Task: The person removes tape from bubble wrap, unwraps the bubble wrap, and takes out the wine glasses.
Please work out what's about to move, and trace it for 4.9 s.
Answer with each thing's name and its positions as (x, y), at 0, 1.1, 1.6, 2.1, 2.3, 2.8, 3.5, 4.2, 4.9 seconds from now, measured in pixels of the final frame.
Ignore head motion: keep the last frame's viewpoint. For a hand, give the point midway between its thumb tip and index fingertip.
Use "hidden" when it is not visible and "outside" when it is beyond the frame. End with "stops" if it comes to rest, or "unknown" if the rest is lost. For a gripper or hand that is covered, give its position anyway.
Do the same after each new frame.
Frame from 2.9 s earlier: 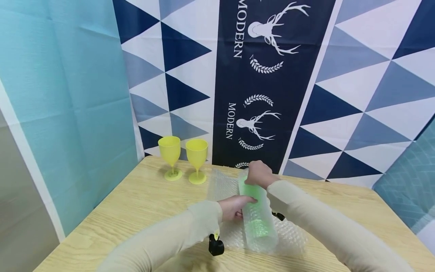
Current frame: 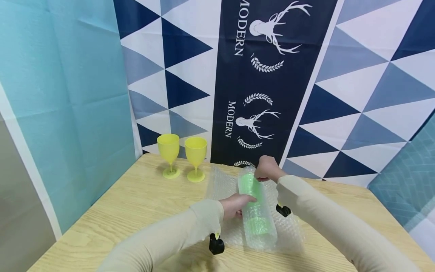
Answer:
small piece of clear tape: (256, 178) (287, 187) (290, 192) hidden hidden hidden (291, 195) stops
right hand: (269, 176) (295, 187) (296, 191) (286, 192) (280, 199) (282, 212) (283, 229) (280, 232) (278, 230)

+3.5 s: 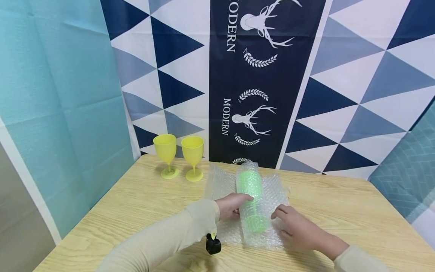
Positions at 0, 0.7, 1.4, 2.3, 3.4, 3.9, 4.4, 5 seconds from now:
clear bubble wrap sheet: (254, 208) (253, 207) (248, 205) stops
left hand: (256, 200) (253, 198) (256, 191) (257, 211) (225, 218) (223, 221) stops

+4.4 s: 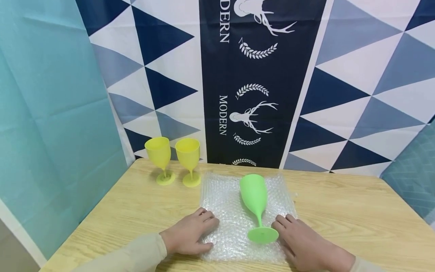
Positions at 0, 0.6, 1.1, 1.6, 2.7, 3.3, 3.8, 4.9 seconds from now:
left hand: (223, 234) (223, 235) (226, 226) (235, 217) (261, 176) (262, 175) (270, 181) (272, 177)

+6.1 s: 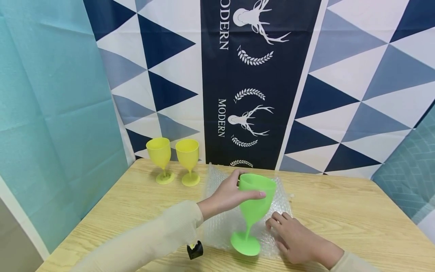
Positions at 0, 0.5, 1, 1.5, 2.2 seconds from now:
green plastic wine glass: (254, 209) (239, 213) (205, 194) (171, 180) (165, 176)
left hand: (264, 183) (249, 188) (207, 170) (170, 161) (167, 162)

